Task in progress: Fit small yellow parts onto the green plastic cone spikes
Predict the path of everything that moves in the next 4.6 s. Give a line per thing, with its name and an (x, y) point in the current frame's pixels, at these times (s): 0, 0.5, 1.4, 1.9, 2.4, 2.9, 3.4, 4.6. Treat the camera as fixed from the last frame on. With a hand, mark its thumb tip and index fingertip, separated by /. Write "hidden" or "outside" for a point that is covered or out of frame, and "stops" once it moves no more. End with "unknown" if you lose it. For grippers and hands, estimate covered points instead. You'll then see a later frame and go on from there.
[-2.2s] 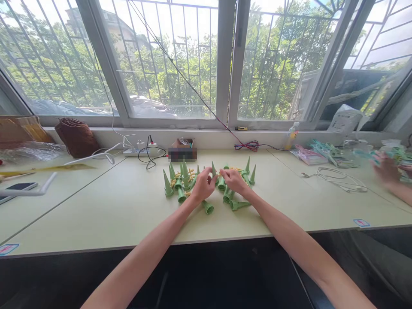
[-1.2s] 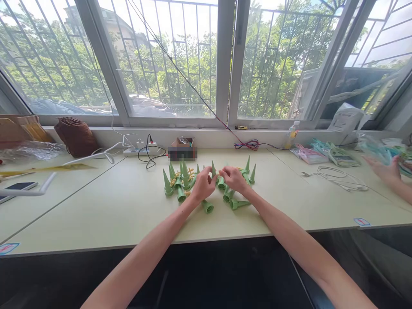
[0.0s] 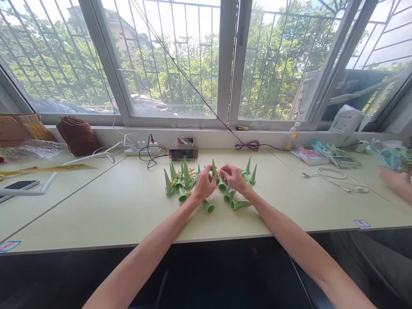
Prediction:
right hand: (220, 170)/(220, 173) (220, 170)/(222, 176) (222, 168)/(227, 178) stops

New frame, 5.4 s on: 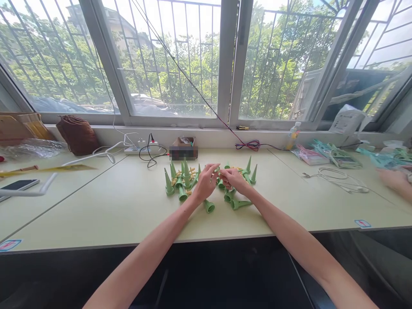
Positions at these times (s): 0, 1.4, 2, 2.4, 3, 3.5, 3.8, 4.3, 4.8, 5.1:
green plastic cone spike: (214, 173) (215, 166) (217, 166) (217, 166) (219, 167) (220, 167) (220, 167) (219, 166) (224, 168) (223, 169)
left hand: (218, 172)/(222, 165) (219, 172)/(216, 180) (220, 172)/(219, 176) (220, 172)/(220, 176) (220, 171)/(218, 180) (221, 171)/(218, 181) (221, 171)/(218, 179) (220, 169)/(219, 177) (223, 171)/(224, 178) (226, 177)/(223, 181)
right hand: (220, 169)/(223, 178) (219, 172)/(224, 180) (220, 173)/(227, 180) (220, 173)/(227, 180) (217, 176)/(226, 181) (217, 177)/(226, 181) (215, 176)/(224, 181) (218, 171)/(224, 178) (222, 166)/(223, 167) (222, 167)/(222, 170)

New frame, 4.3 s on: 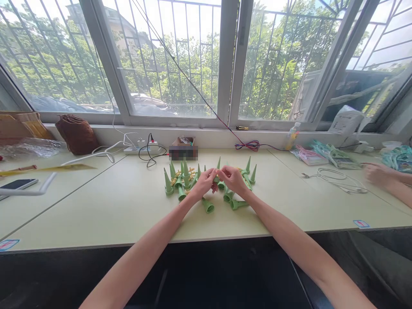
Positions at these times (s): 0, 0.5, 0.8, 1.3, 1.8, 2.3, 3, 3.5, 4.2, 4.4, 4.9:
green plastic cone spike: (218, 167) (224, 168) (223, 169) (218, 172) (214, 174) stops
left hand: (220, 169)/(218, 177) (223, 172)/(224, 178) (225, 177)/(223, 181) (220, 179)/(220, 171) (217, 179)/(218, 168) (216, 174)/(218, 170) (219, 174)/(219, 171) stops
right hand: (217, 171)/(223, 179) (222, 166)/(223, 167) (221, 167)/(222, 170) (226, 166)/(226, 169) (227, 169)/(225, 170) (227, 174)/(225, 168) (233, 173)/(227, 168) (228, 172)/(228, 177) stops

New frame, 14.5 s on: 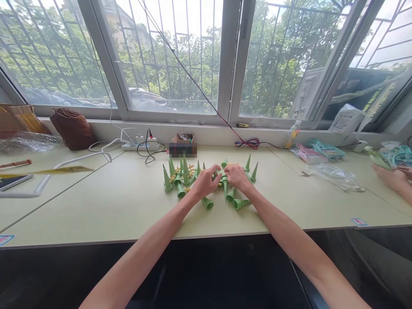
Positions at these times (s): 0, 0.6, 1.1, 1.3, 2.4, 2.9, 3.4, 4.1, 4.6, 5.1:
right hand: (227, 173)/(224, 174) (229, 176)/(224, 174) (229, 175)/(225, 175) (228, 174)/(225, 174) (228, 172)/(227, 170) (233, 178)/(226, 171) (232, 176)/(225, 170) (233, 177)/(226, 170) (232, 175)/(227, 169) (233, 180)/(229, 175)

